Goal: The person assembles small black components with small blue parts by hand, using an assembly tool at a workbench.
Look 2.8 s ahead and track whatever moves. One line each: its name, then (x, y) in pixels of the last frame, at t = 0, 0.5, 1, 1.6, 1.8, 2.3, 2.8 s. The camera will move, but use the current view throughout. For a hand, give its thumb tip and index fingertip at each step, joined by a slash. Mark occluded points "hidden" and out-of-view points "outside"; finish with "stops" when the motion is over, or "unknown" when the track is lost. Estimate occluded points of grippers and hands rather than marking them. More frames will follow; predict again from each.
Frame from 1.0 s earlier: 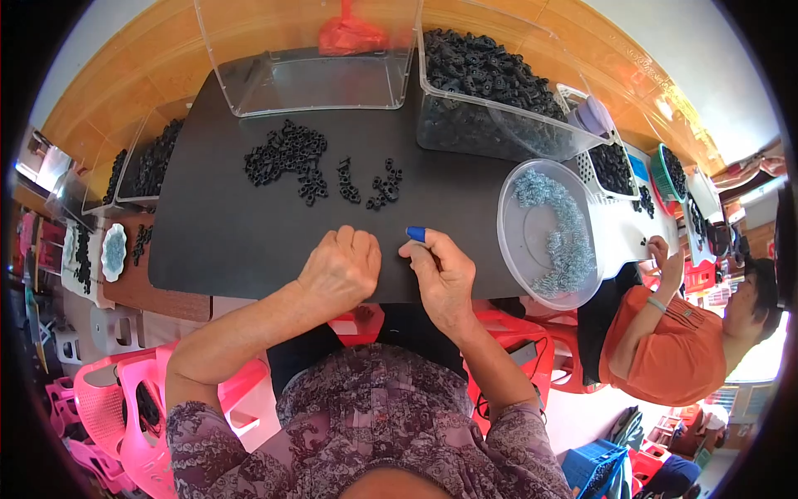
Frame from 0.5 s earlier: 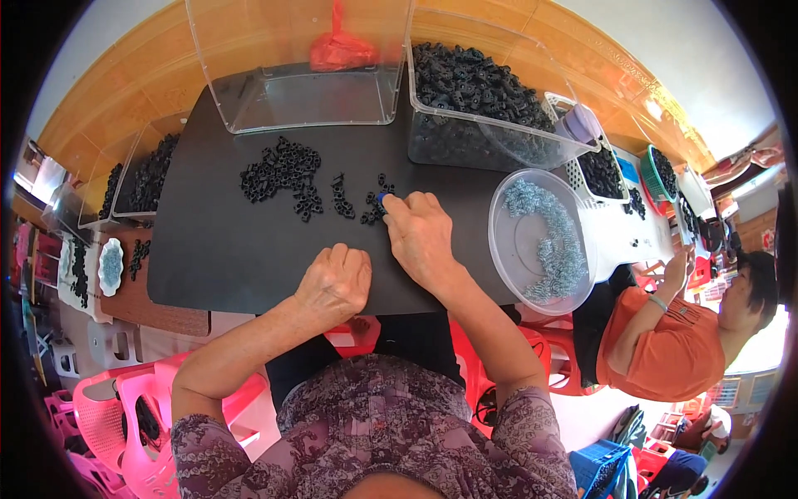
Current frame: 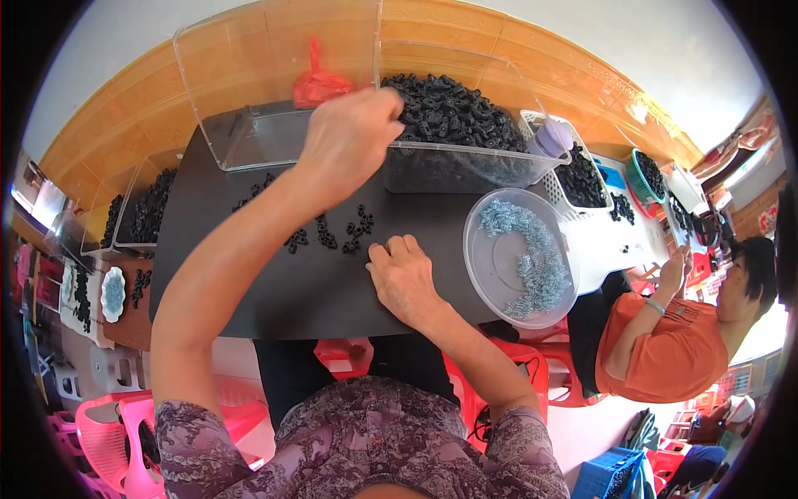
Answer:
small black plastic component: hidden (390, 259) (369, 279) (342, 287) stops
left hand: (394, 130)/(394, 111) (356, 254)/(359, 238) (375, 289)/(374, 273) (347, 293)/(346, 283) (347, 292)/(346, 282) (348, 295)/(345, 283) (343, 298)/(342, 286)
right hand: (374, 268)/(375, 257) (397, 266)/(401, 260) (380, 285)/(382, 278) (378, 255)/(374, 239) (367, 252)/(360, 240) (372, 262)/(373, 256) (366, 276)/(368, 269)

